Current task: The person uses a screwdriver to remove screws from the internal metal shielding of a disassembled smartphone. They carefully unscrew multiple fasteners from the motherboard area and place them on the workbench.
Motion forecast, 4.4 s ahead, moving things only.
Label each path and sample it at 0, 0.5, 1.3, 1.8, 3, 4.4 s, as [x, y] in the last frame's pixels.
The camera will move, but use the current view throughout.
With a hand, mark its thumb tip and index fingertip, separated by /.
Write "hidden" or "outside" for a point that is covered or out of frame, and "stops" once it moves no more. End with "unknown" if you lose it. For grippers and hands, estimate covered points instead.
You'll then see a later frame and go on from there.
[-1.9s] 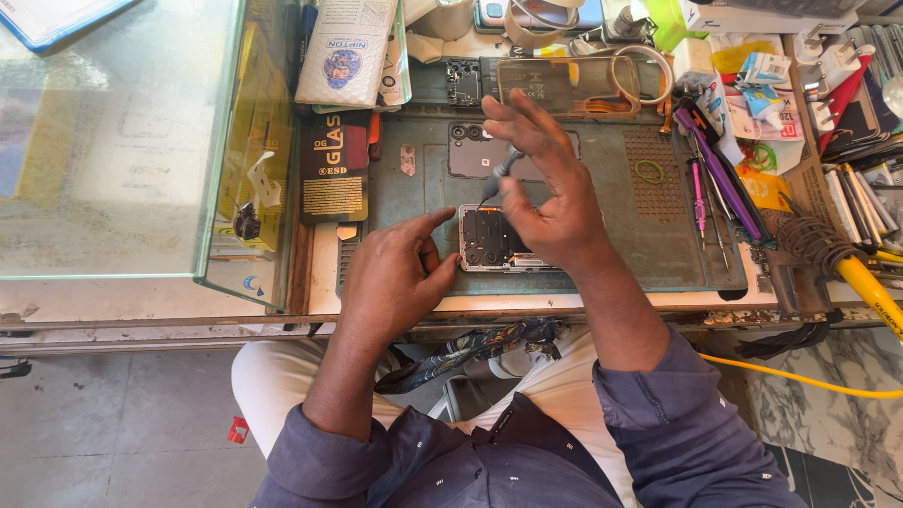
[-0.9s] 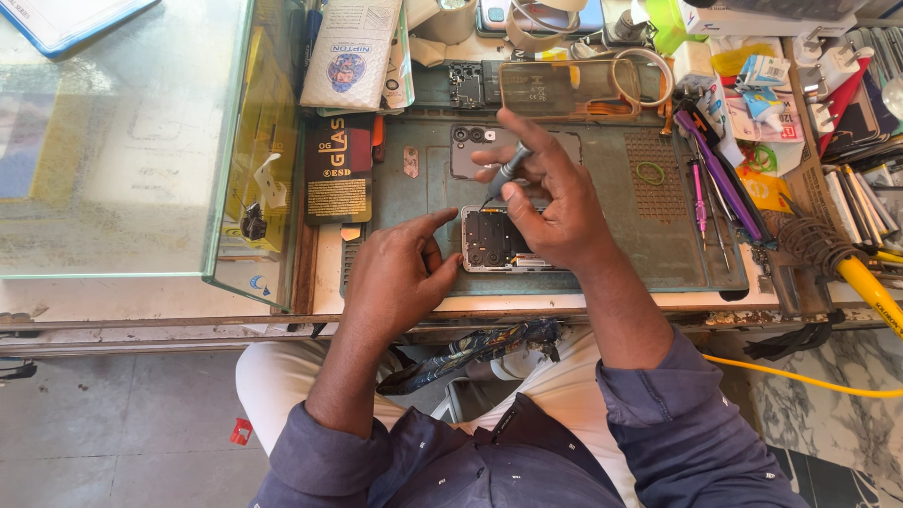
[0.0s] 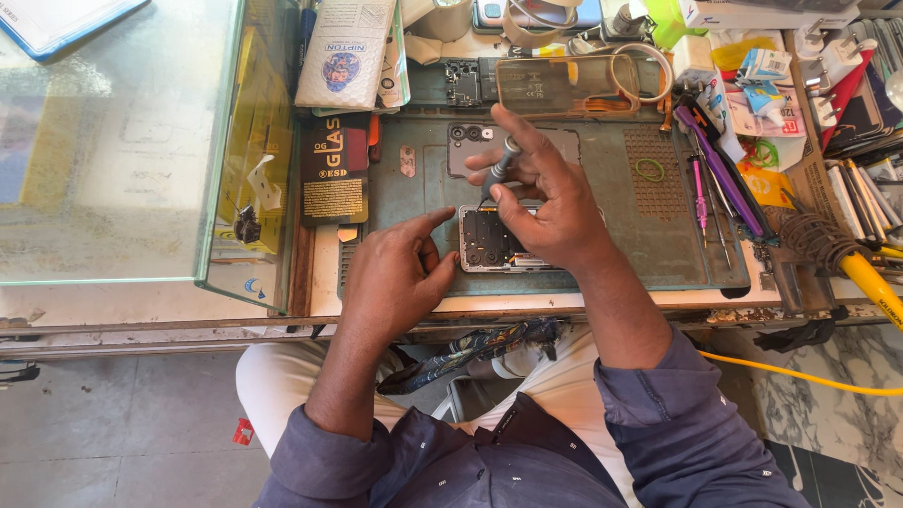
grey precision screwdriver: [498, 171] [499, 172] [546, 134] [588, 110] [478, 200] [478, 202]
right hand: [491, 192]/[498, 110] [485, 191]/[495, 117] [524, 155]/[558, 76] [567, 110]/[582, 103] [464, 215]/[478, 147] [471, 215]/[462, 158]

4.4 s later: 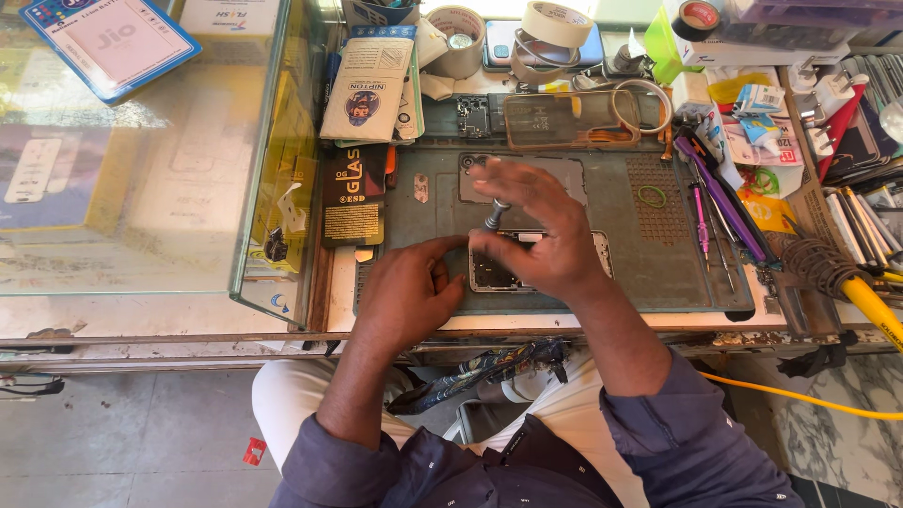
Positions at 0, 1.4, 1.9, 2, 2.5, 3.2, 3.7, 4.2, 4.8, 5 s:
left hand: [461, 282]/[465, 239] [482, 303]/[473, 235] [474, 287]/[475, 238] stops
right hand: [487, 233]/[479, 180] [517, 235]/[487, 190] [502, 234]/[477, 193] [500, 240]/[478, 197] [507, 233]/[475, 193] [507, 239]/[482, 188] [509, 232]/[487, 191] [513, 238]/[484, 189] [516, 241]/[486, 203] [502, 242]/[495, 181]

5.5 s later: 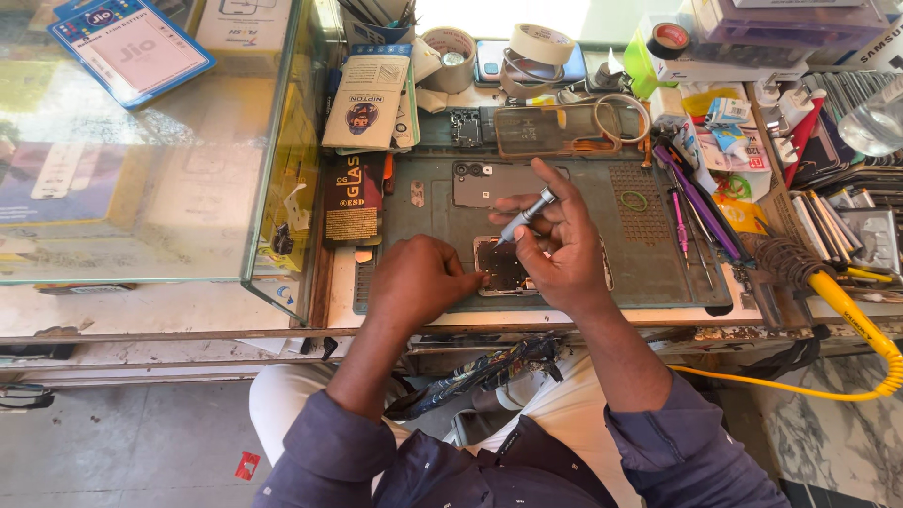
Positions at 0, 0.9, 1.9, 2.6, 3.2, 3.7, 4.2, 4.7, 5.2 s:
grey precision screwdriver: [521, 220] [566, 144] [594, 149] [608, 157] [617, 163] [553, 211] [540, 226] [537, 235] [531, 235]
left hand: [484, 282]/[451, 289] [467, 275]/[461, 261] [467, 270]/[462, 255] [527, 207]/[468, 104] [483, 172]/[395, 94] [480, 265]/[471, 229] [490, 288]/[472, 235] [494, 285]/[474, 216] [493, 300]/[469, 239]
right hand: [520, 233]/[540, 163] [547, 165]/[571, 101] [577, 149]/[583, 147] [590, 163]/[594, 147] [592, 164]/[594, 149] [540, 229]/[551, 189] [528, 244]/[548, 189] [515, 254]/[541, 204] [520, 251]/[532, 200]

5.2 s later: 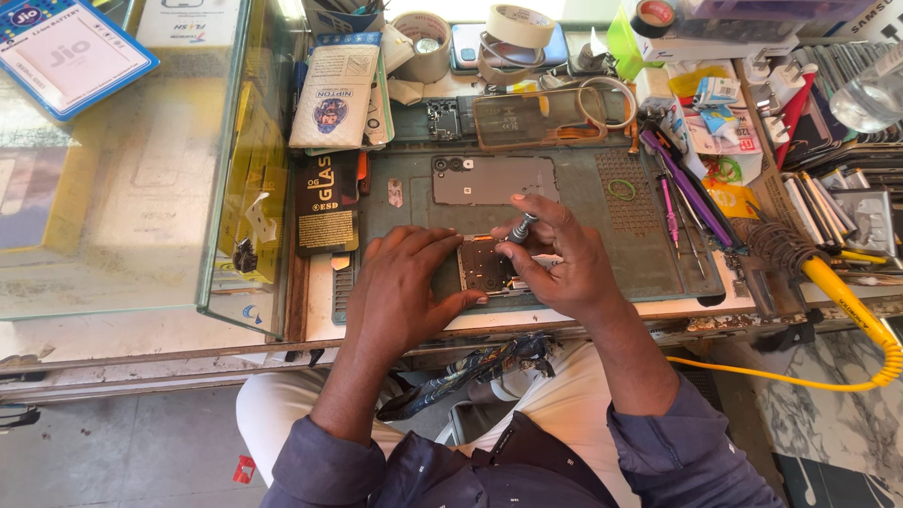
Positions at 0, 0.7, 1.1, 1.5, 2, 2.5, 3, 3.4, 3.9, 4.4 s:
grey precision screwdriver: [518, 233] [518, 232] [515, 228] [516, 225] [517, 226] [526, 215] [531, 218] [524, 227] [531, 222] [591, 132]
left hand: [481, 303]/[453, 239] [482, 301]/[452, 237] [480, 301]/[450, 237] [477, 300]/[450, 240] [486, 308]/[452, 228] [485, 271]/[428, 181] [486, 290]/[458, 232] stops
right hand: [508, 250]/[517, 197] [524, 238]/[519, 192] [528, 235]/[513, 194] [519, 235]/[507, 193] [517, 235]/[513, 187] [530, 225]/[522, 180] [538, 229]/[529, 174] [526, 240]/[517, 196] [526, 235]/[536, 171] [578, 135]/[590, 123]

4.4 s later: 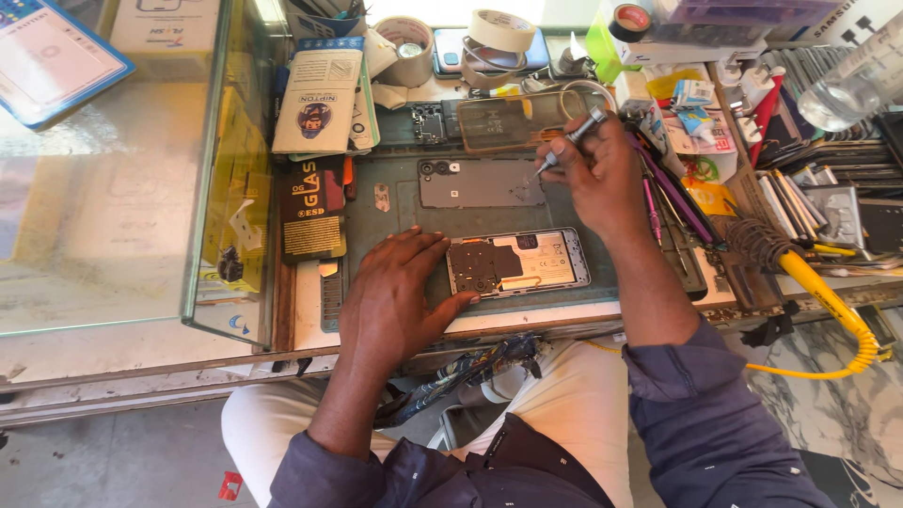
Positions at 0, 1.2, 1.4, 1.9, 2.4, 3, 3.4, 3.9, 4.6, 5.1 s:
grey precision screwdriver: [570, 140] [524, 252] [514, 250] [508, 246] [510, 245] [514, 243] [519, 238] [526, 230] [532, 227] [626, 246]
black shielding film flap: [506, 261] [499, 264] [492, 266] [490, 269] [490, 268] [492, 262] [486, 265] [476, 258] [477, 257] [485, 262]
left hand: [470, 299]/[439, 240] [470, 306]/[438, 244] [468, 305]/[438, 243] [471, 310]/[440, 246] [470, 309]/[441, 246] [473, 306]/[442, 243] [494, 284]/[486, 249] [476, 253]/[484, 231] stops
right hand: [557, 142]/[568, 130] [510, 269]/[525, 252] [495, 263]/[510, 257] [494, 256]/[510, 261] [495, 253]/[510, 260] [495, 250]/[504, 262] [498, 247]/[514, 270] [508, 239]/[517, 255] [512, 237]/[509, 239] [610, 257]/[612, 223]

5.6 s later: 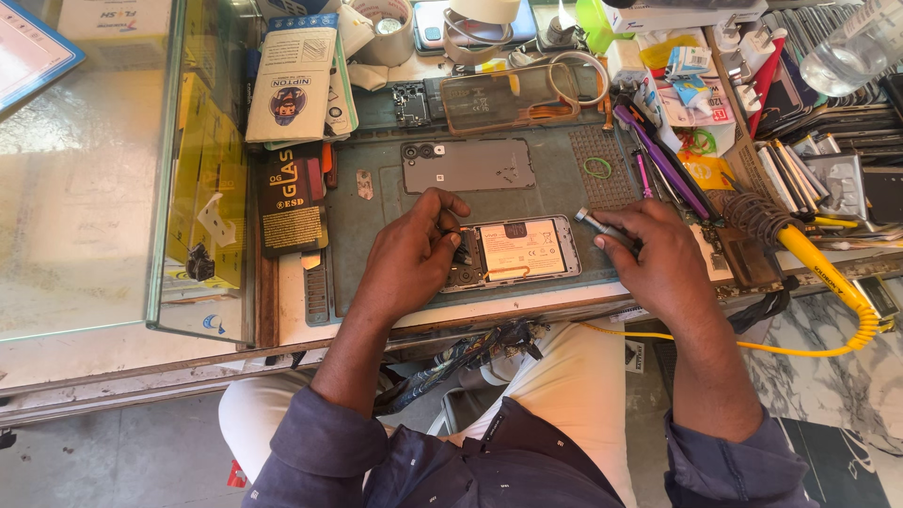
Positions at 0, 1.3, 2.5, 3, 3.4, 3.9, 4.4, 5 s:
thin metal pry tool: [662, 188] [681, 176] [533, 268] [512, 330] [528, 314] [511, 318] [519, 335] [543, 333]
left hand: [453, 239]/[458, 213] [419, 209]/[442, 181] [440, 267]/[441, 213] [449, 274]/[445, 220] [454, 291]/[446, 218] [459, 292]/[448, 219] stops
right hand: [599, 243]/[598, 214] [676, 191]/[680, 167] [513, 287]/[517, 274] [499, 319]/[514, 313] [508, 312]/[515, 299] [495, 324]/[505, 323] [489, 324]/[498, 327] [502, 325]/[515, 318]

